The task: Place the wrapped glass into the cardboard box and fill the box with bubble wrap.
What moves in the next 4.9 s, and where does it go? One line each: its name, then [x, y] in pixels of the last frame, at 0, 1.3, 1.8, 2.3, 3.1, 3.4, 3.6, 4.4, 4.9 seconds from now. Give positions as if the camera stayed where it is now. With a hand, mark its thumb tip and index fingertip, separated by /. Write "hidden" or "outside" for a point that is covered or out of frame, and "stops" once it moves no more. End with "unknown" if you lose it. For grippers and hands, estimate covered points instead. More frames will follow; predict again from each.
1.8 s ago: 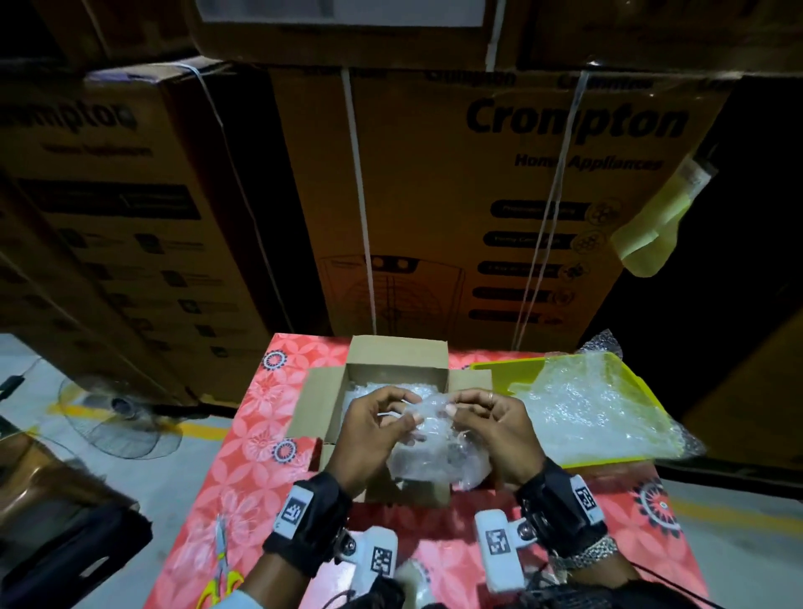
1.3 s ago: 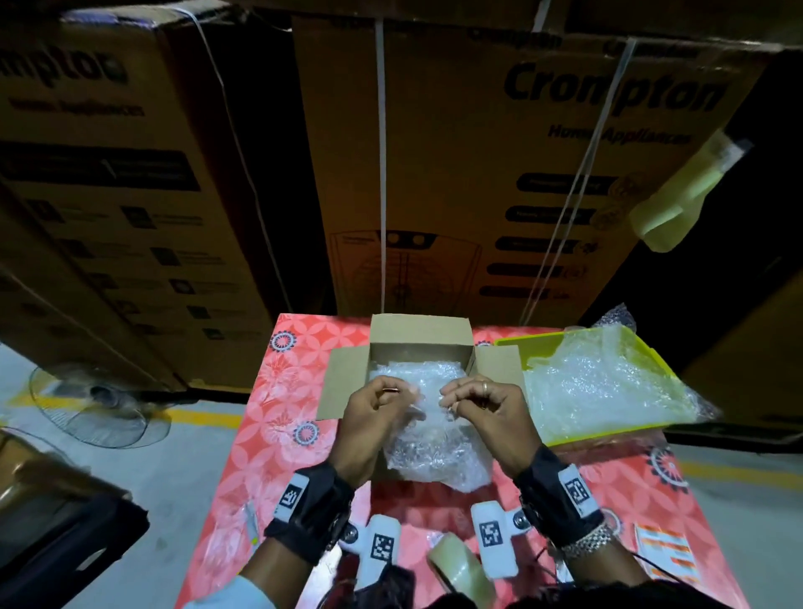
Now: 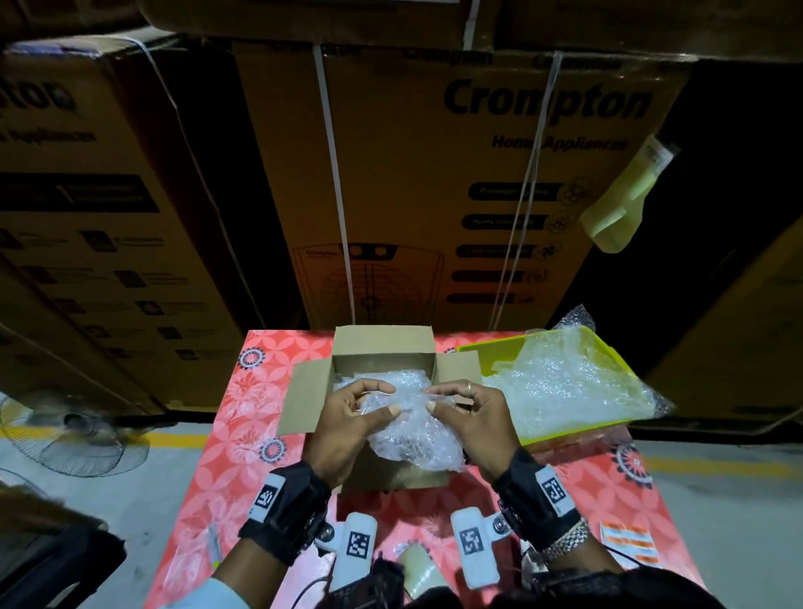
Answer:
small bubble wrap piece: [414, 429] [434, 452] [420, 457] [421, 445] [386, 452] [360, 469] [341, 473] [352, 418] [352, 424]
left hand: [397, 409]/[391, 394] [407, 432]/[403, 420] [379, 424]/[386, 430] [400, 437]/[393, 417] [347, 429]/[352, 440] [340, 447]/[333, 421] [330, 444]/[325, 417] [338, 430]/[324, 376] [336, 429]/[323, 380]
right hand: [428, 404]/[427, 394] [445, 436]/[450, 421] [440, 447]/[434, 440] [436, 427]/[437, 424] [414, 439]/[407, 443] [375, 480]/[380, 458] [342, 465]/[351, 447] [363, 414]/[355, 402] [360, 417]/[359, 406]

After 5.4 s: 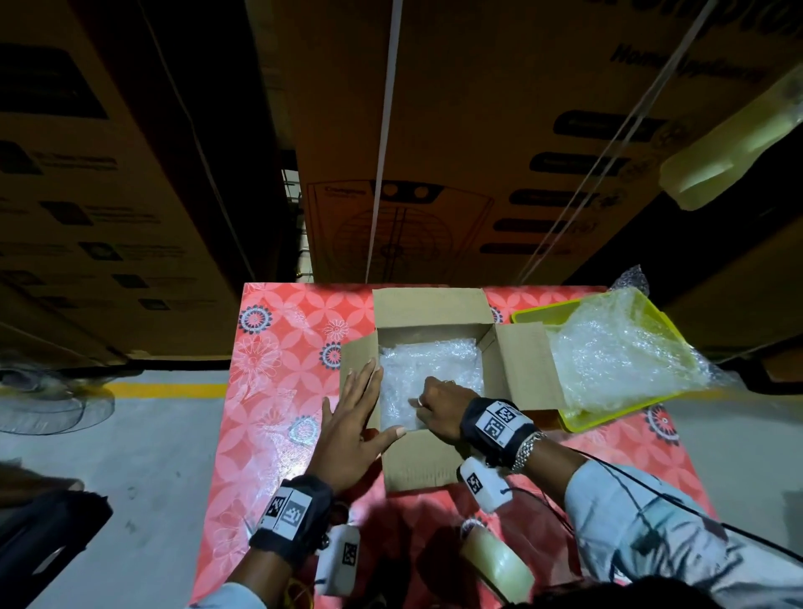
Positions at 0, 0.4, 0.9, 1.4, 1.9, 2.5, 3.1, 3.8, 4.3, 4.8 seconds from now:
small bubble wrap piece: [414, 414] [414, 419] [410, 419] [404, 421] [399, 420] [424, 421] hidden hidden hidden hidden
crumpled bubble wrap piece: hidden hidden hidden hidden hidden hidden [585, 386] [550, 371] [597, 363] [655, 424]
left hand: [404, 424]/[378, 364] [405, 425]/[378, 364] [405, 427]/[380, 364] [405, 427]/[380, 366] [407, 429]/[381, 366] [410, 429]/[384, 357] [534, 412]/[529, 357] [550, 413]/[533, 369] [568, 397]/[565, 362] [620, 403]/[612, 379]
right hand: [417, 404]/[431, 401] [416, 409]/[414, 412] [416, 410]/[421, 407] [403, 402]/[412, 399] [400, 415]/[402, 408] [463, 399]/[440, 387] [610, 385]/[610, 387] [552, 397]/[548, 389] [617, 360]/[607, 352] [647, 435]/[644, 423]

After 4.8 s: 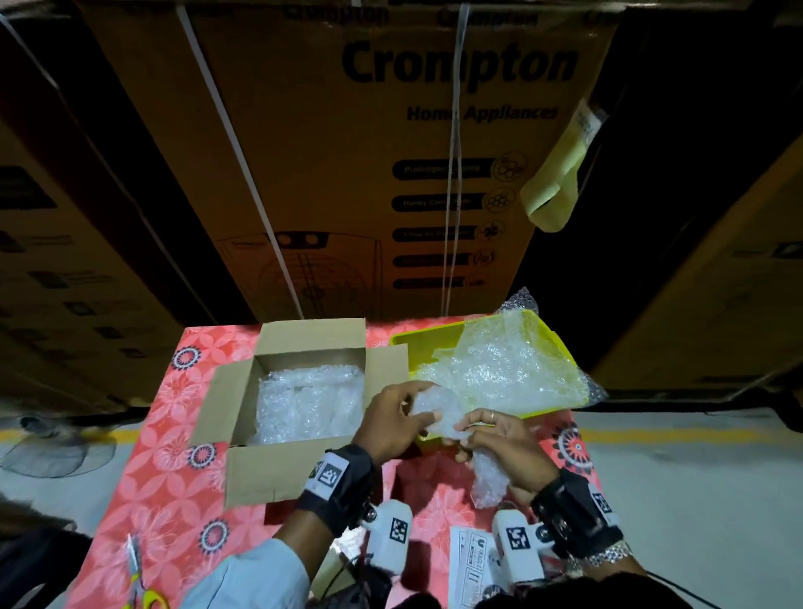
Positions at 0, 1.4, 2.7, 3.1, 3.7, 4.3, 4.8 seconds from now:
crumpled bubble wrap piece: [458, 429] [395, 427] [444, 419] stops
small bubble wrap sheet: hidden hidden hidden hidden [420, 356] [352, 395] [320, 418]
large bubble wrap sheet: [514, 362] [514, 362] [501, 367] [501, 362] [497, 364] [502, 363] [510, 367]
left hand: [439, 412]/[439, 390] [419, 422]/[395, 406] [450, 401]/[427, 374] [462, 381]/[466, 325] [414, 337]/[413, 343] [338, 400]/[326, 401] [296, 424]/[312, 403]
right hand: [464, 444]/[460, 431] [439, 396]/[426, 388] [505, 371]/[502, 361] [514, 361]/[504, 362] [505, 353]/[496, 351] [457, 345]/[458, 350] [438, 396]/[440, 413]

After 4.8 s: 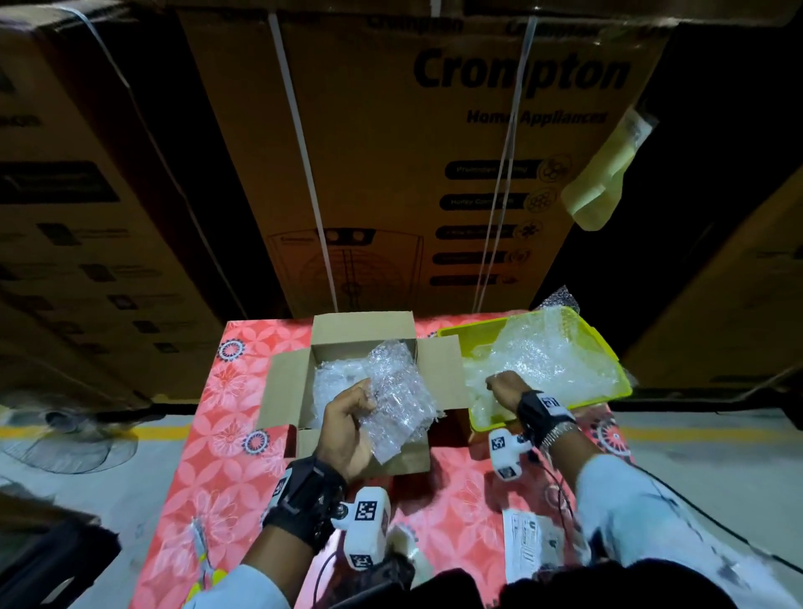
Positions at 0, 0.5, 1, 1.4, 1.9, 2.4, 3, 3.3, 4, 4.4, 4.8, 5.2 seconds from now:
small bubble wrap sheet: [397, 399] [371, 417] [372, 445] [416, 469] [431, 426] [421, 409] [405, 434] [401, 424] [406, 431] [401, 427] [368, 430] [347, 446]
left hand: [380, 402]/[384, 386] [348, 421]/[363, 400] [341, 432]/[335, 440] [375, 436]/[377, 417] [410, 412]/[413, 397] [411, 410]/[395, 375] [362, 398]/[384, 400] [388, 408]/[377, 385] [396, 414]/[386, 399] [386, 427]/[384, 416] [360, 425]/[355, 412] [335, 433]/[327, 399]
right hand: [489, 385]/[491, 401] [474, 404]/[463, 391] [395, 434]/[395, 429] [418, 435]/[427, 416] [458, 407]/[462, 407] [441, 406]/[459, 378] [442, 398]/[431, 397] [425, 413]/[436, 389] [429, 419]/[437, 411] [426, 418]/[428, 405] [394, 426]/[392, 431] [351, 459]/[352, 441]

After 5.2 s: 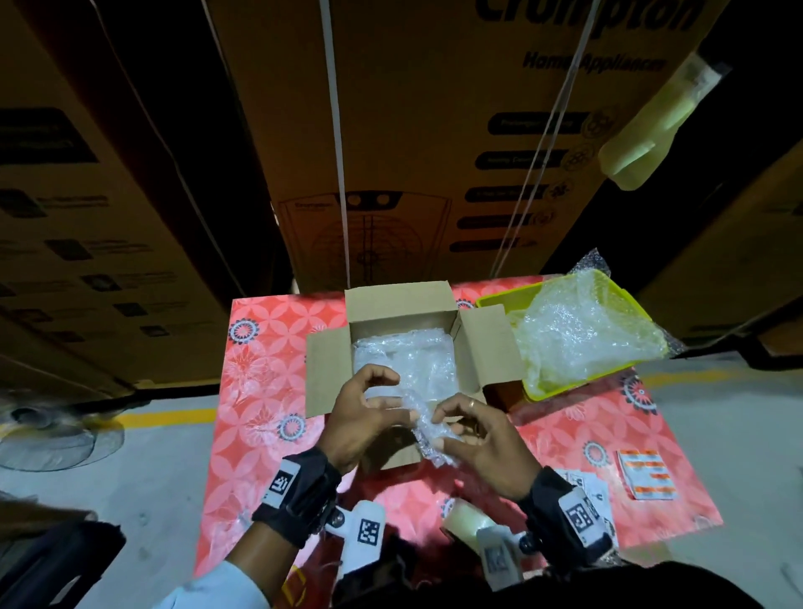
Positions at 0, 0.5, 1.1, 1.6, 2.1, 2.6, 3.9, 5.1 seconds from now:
small bubble wrap sheet: [429, 431] [441, 369] [440, 364] [439, 375] hidden hidden hidden hidden
large bubble wrap sheet: [585, 326] [585, 326] [585, 326] [585, 326] [585, 326] [585, 326] [655, 289] [460, 330]
left hand: [413, 418]/[397, 383] [400, 422]/[346, 349] [400, 420]/[347, 349] [402, 419]/[349, 348] [457, 384]/[441, 340] [583, 380]/[575, 339] [604, 354]/[576, 332] [426, 350]/[417, 346]
right hand: [437, 444]/[436, 425] [447, 373]/[430, 363] [439, 375]/[438, 375] [449, 382]/[439, 379] [524, 381]/[515, 373] [651, 338]/[656, 329] [728, 272]/[708, 271] [537, 278]/[532, 261]

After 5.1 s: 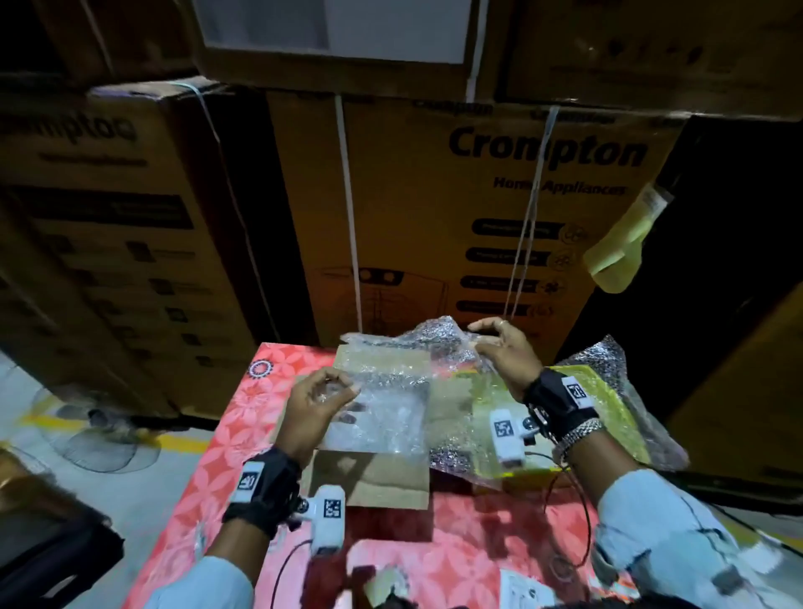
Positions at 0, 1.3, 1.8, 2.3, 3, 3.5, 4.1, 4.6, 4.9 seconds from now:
large bubble wrap sheet: [412, 389] [382, 416] [375, 414] [380, 419] stops
left hand: [356, 390]/[351, 386] [353, 420]/[348, 387] [361, 422]/[355, 383] [361, 433]/[353, 398] [353, 438]/[345, 406] [357, 457]/[340, 459] [337, 451]/[338, 400] [346, 449]/[344, 393] [347, 449]/[341, 399]
right hand: [477, 351]/[472, 334] [437, 426]/[433, 385] [386, 408]/[381, 377] [390, 429]/[396, 400] [393, 439]/[412, 456] [387, 454]/[412, 474] [388, 452]/[417, 474] [401, 425]/[417, 397] [398, 431]/[423, 428]

